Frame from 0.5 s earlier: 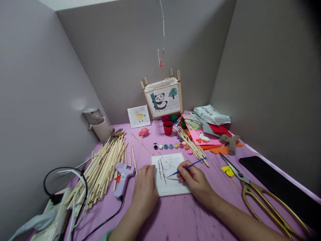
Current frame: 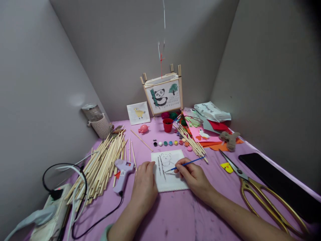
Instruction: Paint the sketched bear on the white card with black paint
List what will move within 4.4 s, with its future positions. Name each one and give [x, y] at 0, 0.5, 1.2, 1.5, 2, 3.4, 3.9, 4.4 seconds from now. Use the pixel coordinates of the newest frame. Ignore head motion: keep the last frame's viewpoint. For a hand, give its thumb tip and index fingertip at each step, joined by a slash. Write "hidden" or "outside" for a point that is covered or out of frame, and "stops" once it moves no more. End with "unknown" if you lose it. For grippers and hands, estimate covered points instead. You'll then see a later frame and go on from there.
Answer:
thin blue paintbrush: [185, 164] [184, 165] [186, 164] [192, 157] [170, 137] [168, 141] [167, 144] [167, 145]
left hand: [150, 176]/[156, 164] [151, 177]/[155, 164] [151, 177]/[156, 164] [151, 176]/[155, 164] [150, 176]/[155, 164] [152, 140]/[155, 140] stops
right hand: [177, 165]/[176, 169] [176, 166]/[175, 171] [178, 165]/[178, 171] [183, 156]/[181, 158] [165, 137]/[164, 140] [164, 140]/[161, 139] [163, 143]/[158, 141] [162, 143]/[157, 141]

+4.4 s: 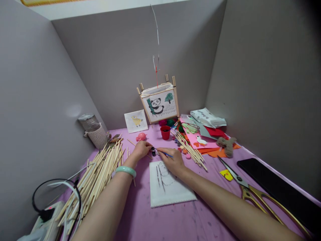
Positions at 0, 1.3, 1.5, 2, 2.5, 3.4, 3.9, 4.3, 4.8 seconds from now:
thin blue paintbrush: [165, 153] [166, 151] [167, 149] [183, 165] [180, 169] [181, 170] [183, 170] stops
left hand: [152, 148]/[153, 149] [151, 148]/[154, 150] [150, 148]/[153, 148] [150, 170]/[154, 165] [150, 183]/[156, 174] stops
right hand: [160, 152]/[155, 150] [160, 151]/[156, 151] [163, 150]/[160, 150] [178, 164]/[178, 168] [174, 170]/[174, 174] [175, 171]/[176, 177] [177, 170]/[179, 177] [176, 171]/[178, 178] [180, 171]/[182, 178]

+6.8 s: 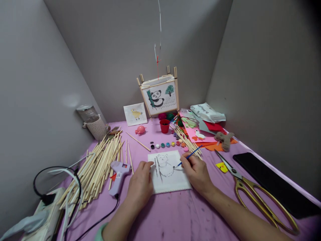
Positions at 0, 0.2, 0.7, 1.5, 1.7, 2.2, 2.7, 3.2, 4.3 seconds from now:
thin blue paintbrush: [187, 157] [189, 157] [179, 149] [164, 141] [165, 141] [167, 141] [167, 141] [166, 140] [193, 158]
left hand: [148, 174]/[154, 164] [148, 174]/[154, 164] [147, 173]/[152, 163] [147, 174]/[153, 164] [147, 174]/[153, 165] [146, 151]/[148, 145] [149, 140]/[153, 139] [148, 141]/[152, 139] [147, 171]/[151, 165]
right hand: [183, 157]/[182, 162] [183, 157]/[181, 161] [172, 148]/[169, 150] [160, 141]/[158, 143] [162, 140]/[161, 142] [163, 140]/[162, 141] [163, 139]/[162, 140] [163, 139]/[161, 140] [189, 156]/[186, 163]

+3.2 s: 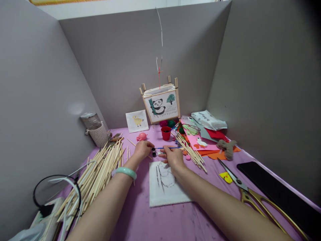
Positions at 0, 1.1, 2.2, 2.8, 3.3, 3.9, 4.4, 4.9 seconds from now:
thin blue paintbrush: [168, 148] [195, 168] [190, 171] [191, 170] [190, 172] [187, 175] [186, 176] [191, 172]
left hand: [150, 148]/[154, 147] [148, 181]/[153, 174] stops
right hand: [164, 147]/[163, 147] [191, 165]/[189, 173] [186, 170]/[185, 179] [187, 168]/[185, 177] [185, 171]/[184, 181] [182, 176]/[182, 186] [180, 177]/[179, 187] [186, 172]/[185, 182]

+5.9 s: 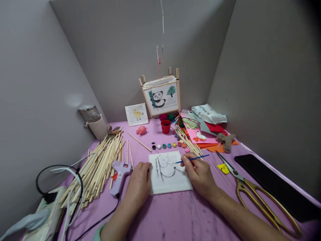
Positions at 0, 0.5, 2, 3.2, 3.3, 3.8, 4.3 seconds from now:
thin blue paintbrush: [190, 159] [167, 142] [167, 144] [186, 164] [186, 165] [187, 165] [193, 160]
right hand: [184, 158]/[182, 163] [163, 142]/[161, 145] [162, 145]/[159, 147] [182, 162]/[181, 167] [182, 162]/[181, 167] [182, 163]/[182, 169] [187, 160]/[187, 165]

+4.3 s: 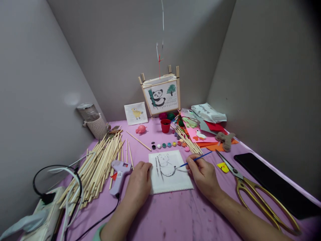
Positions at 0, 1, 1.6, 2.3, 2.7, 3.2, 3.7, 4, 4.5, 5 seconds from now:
thin blue paintbrush: [193, 159] [189, 166] [186, 166] [187, 166] [183, 154] [164, 143] [183, 147] [190, 162] [186, 166] [186, 166]
right hand: [188, 159]/[188, 164] [183, 165]/[183, 172] [180, 166]/[180, 174] [183, 165]/[183, 174] [177, 153]/[175, 156] [160, 143]/[158, 146] [177, 147]/[175, 149] [186, 160]/[185, 165] [181, 164]/[181, 169] [182, 164]/[182, 171]

